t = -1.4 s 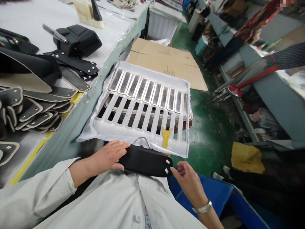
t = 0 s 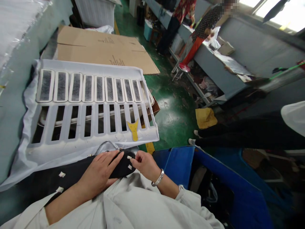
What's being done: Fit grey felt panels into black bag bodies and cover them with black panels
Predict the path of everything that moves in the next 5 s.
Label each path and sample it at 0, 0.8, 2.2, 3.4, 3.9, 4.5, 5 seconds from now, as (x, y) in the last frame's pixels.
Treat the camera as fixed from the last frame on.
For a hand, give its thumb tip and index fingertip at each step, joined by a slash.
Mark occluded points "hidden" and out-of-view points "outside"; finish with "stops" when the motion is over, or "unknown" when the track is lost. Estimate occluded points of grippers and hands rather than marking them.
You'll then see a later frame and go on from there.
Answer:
black bag body with studded base panel: (88, 173) (107, 171) (81, 177) (88, 178) (95, 177) stops
left hand: (117, 173)/(123, 155) (105, 180)/(106, 157) (54, 175)/(65, 165) (67, 184)/(63, 163) (48, 181)/(60, 166) (66, 190)/(68, 171) (88, 202)/(81, 176)
right hand: (132, 161)/(138, 163) (120, 184)/(116, 155) (72, 167)/(93, 162) (95, 181)/(108, 155) (129, 161)/(126, 153) (123, 166)/(117, 156) (120, 179)/(102, 179)

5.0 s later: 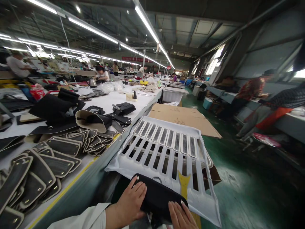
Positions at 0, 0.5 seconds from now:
black bag body with studded base panel: (158, 200) (164, 208)
left hand: (147, 218)/(150, 191) (155, 217)/(160, 194)
right hand: (173, 222)/(165, 204) (194, 217)/(193, 204)

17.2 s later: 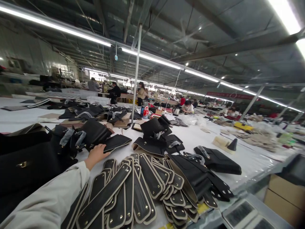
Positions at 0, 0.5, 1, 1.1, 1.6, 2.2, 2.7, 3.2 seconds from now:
black bag body with beige lining: (116, 143) (133, 149) (175, 165) (237, 218) hidden hidden hidden hidden

